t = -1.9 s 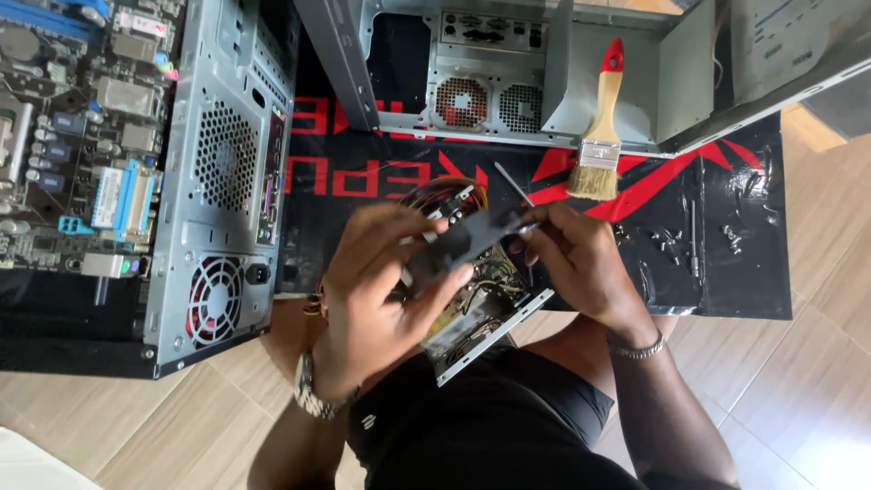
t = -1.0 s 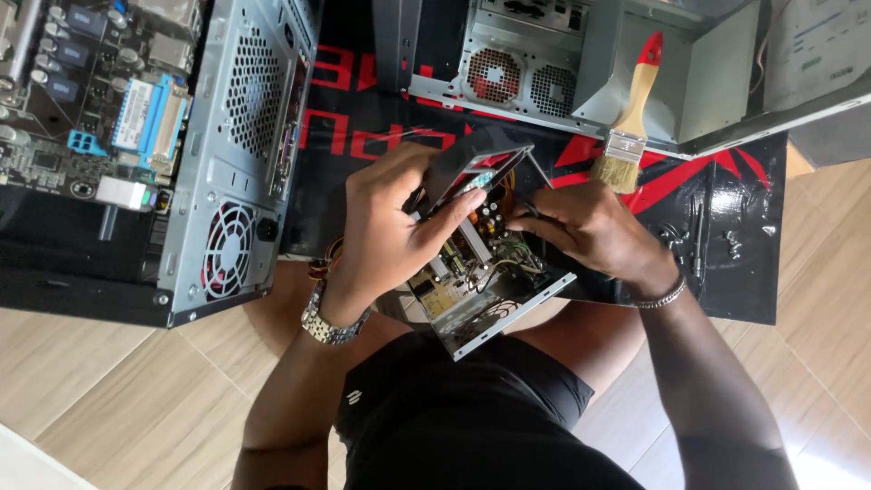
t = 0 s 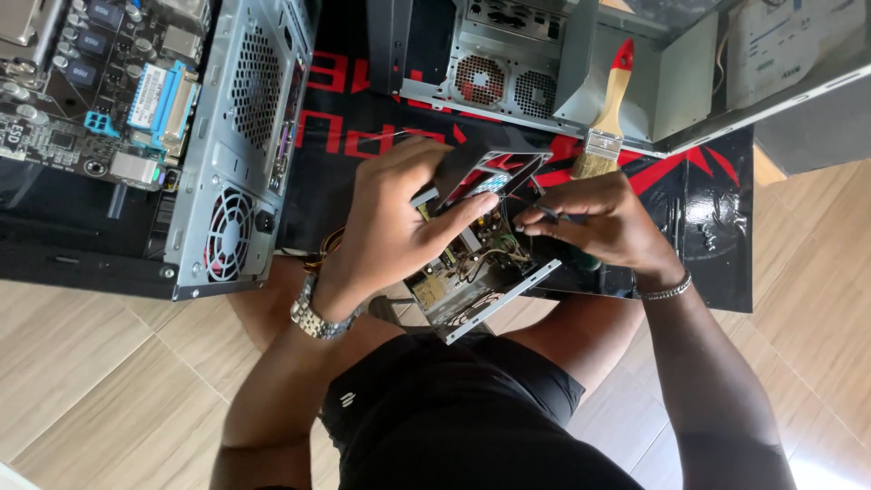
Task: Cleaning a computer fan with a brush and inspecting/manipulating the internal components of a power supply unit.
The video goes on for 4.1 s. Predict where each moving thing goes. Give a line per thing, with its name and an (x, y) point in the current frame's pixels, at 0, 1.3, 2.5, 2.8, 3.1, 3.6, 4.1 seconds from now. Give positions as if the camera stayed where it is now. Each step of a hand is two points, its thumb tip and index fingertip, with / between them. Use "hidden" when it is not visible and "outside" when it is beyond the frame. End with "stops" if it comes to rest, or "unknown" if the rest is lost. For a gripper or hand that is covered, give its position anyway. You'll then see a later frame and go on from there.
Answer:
black cooling fan with red blades: (487, 178) (488, 120) (466, 100) (432, 107) (415, 112) (448, 130) (434, 131)
left hand: (493, 195)/(471, 188) (499, 97)/(487, 107) (487, 78)/(455, 120) (435, 101)/(429, 133) (421, 113)/(398, 160) (494, 141)/(441, 155) (482, 160)/(450, 147)
right hand: (527, 237)/(522, 220) (525, 194)/(522, 195) (503, 175)/(498, 164) (498, 178)/(499, 158) (505, 180)/(502, 165) (539, 190)/(536, 182) (544, 196)/(556, 167)

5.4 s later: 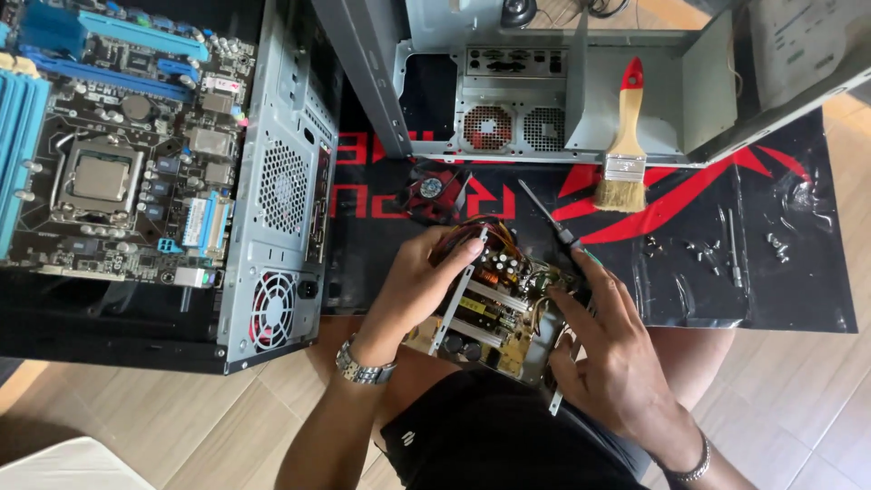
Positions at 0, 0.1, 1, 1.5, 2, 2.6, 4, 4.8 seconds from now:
open power supply unit with cables: (493, 306) (494, 306) (504, 315) (501, 320) (515, 302) (522, 281) (512, 274) (509, 283)
left hand: (478, 246)/(471, 260) (483, 248)/(478, 248) (489, 251)/(482, 222) (462, 266)/(468, 242) (448, 264)/(448, 245) (439, 279)/(433, 262) (432, 270)/(431, 272) (438, 274)/(434, 240)
right hand: (570, 333)/(553, 289) (570, 336)/(555, 290) (577, 325)/(557, 285) (576, 314)/(555, 279) (574, 268)/(540, 248) (477, 369)/(497, 323) (440, 284)/(463, 276) (437, 277)/(457, 270)

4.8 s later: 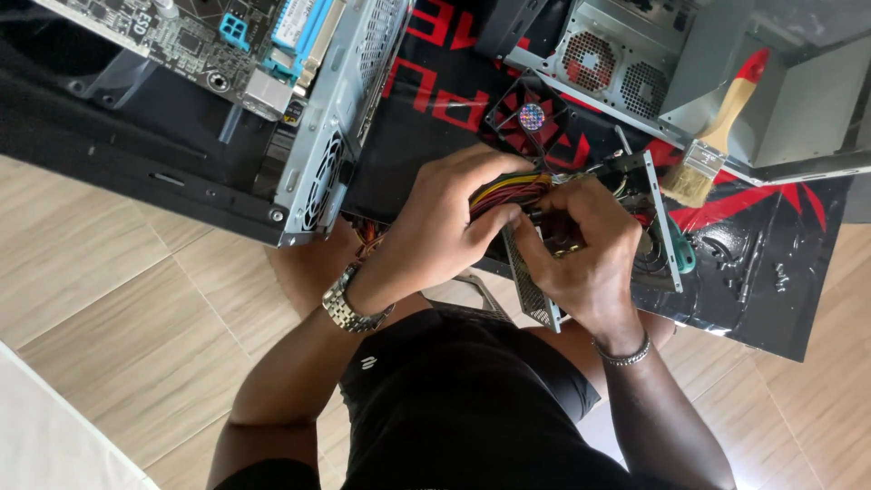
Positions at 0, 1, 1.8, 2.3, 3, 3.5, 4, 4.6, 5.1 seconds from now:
left hand: (518, 205)/(536, 164) (518, 215)/(534, 185) (518, 230)/(546, 215) (524, 232)/(540, 220) (522, 230)/(528, 214) (524, 227)/(532, 211) (520, 220)/(520, 206) stops
right hand: (515, 208)/(539, 207) (540, 232)/(552, 224) (535, 230)/(554, 225) (549, 224)/(562, 203) (535, 225)/(542, 206) (537, 224)/(542, 211) (540, 219)/(540, 211) (553, 208)/(547, 194) (550, 206)/(544, 187)

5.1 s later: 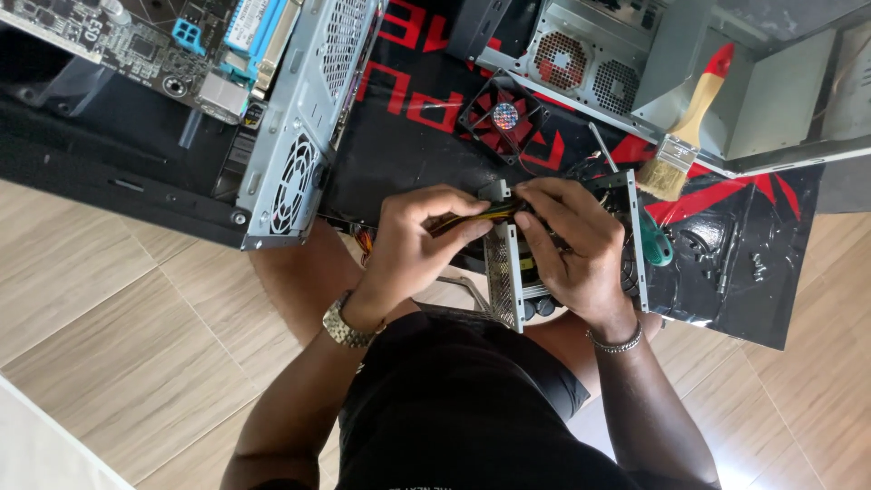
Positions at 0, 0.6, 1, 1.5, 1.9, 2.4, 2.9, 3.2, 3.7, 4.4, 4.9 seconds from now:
left hand: (491, 217)/(491, 205) (491, 224)/(487, 207) (483, 217)/(491, 200) (489, 228)/(494, 202) (491, 224)/(504, 202) (490, 222)/(509, 209) (495, 235)/(500, 202) (494, 231)/(499, 207) (490, 229)/(502, 208) (492, 227)/(503, 207) (499, 231)/(509, 221)
right hand: (523, 207)/(516, 188) (516, 212)/(510, 203) (520, 212)/(516, 201) (521, 212)/(516, 202) (519, 214)/(515, 201) (515, 218)/(511, 217) (524, 226)/(515, 211) (523, 214)/(516, 204) stops

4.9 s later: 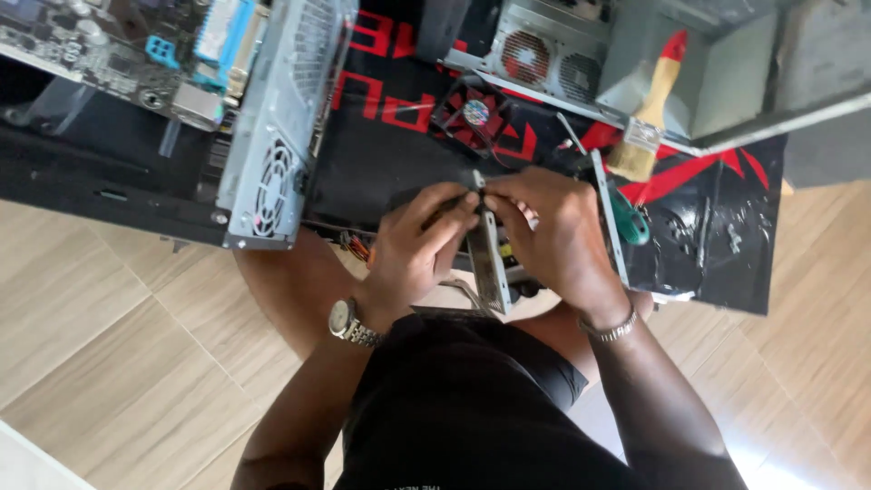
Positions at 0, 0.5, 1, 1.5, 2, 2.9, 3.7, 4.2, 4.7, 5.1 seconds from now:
black cooling fan with red blades: (474, 113) (474, 113) (474, 113) (474, 113) (474, 113) (612, 122) (727, 323) (701, 324) (694, 352) (669, 341)
open power supply unit with cables: (539, 237) (550, 242) (557, 236) (557, 236) (557, 236) (557, 236) (557, 236) (524, 254) (549, 219) (556, 229)
left hand: (474, 217)/(482, 206) (472, 244)/(464, 207) (528, 298)/(514, 221) (546, 324)/(534, 221) (472, 149)/(452, 128) (587, 153)/(581, 94) (680, 349)/(640, 262) (469, 254)/(465, 229) (488, 121)/(503, 103) (513, 165)/(533, 153)
right hand: (490, 195)/(482, 192) (625, 273)/(627, 271) (602, 304)/(614, 293) (597, 308)/(615, 285) (641, 300)/(639, 277) (628, 313)/(643, 271) (741, 316)/(719, 280) (737, 306)/(690, 268) (716, 332)/(700, 300) (705, 334)/(691, 295)

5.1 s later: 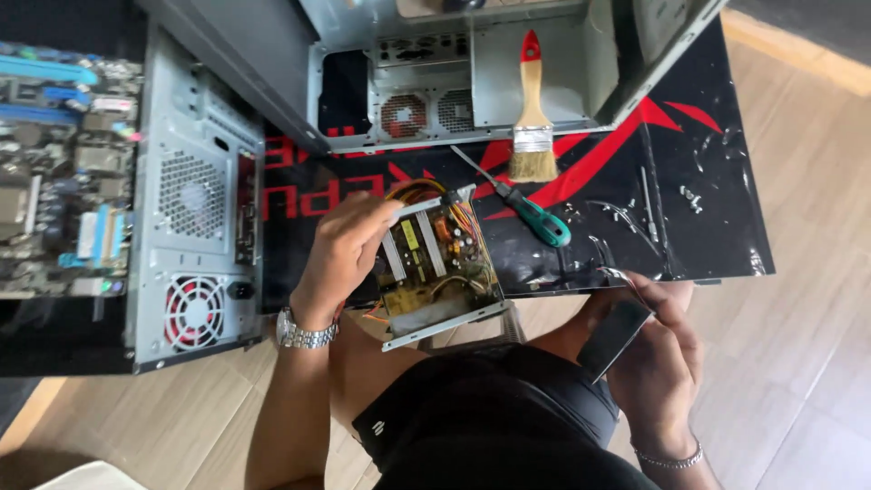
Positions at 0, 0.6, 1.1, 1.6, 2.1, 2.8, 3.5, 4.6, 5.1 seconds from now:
black cooling fan with red blades: (615, 338) (595, 325) (596, 326) (602, 348) (586, 342) (587, 337) hidden (544, 313) (543, 309)
left hand: (389, 219)/(398, 204) (474, 260)/(484, 236) (516, 286)/(509, 273) (522, 292)/(523, 295) (514, 286)/(502, 284) (498, 289)/(486, 312) (506, 288)/(488, 299) (475, 244)/(460, 250) (473, 243)/(458, 256)
right hand: (646, 321)/(627, 281) (643, 292)/(599, 263) (634, 281)/(594, 267) (568, 299)/(565, 304) (526, 365)/(528, 286) (517, 334)/(512, 311) (511, 303)/(521, 301) (507, 255)/(504, 257) (497, 253)/(496, 260)

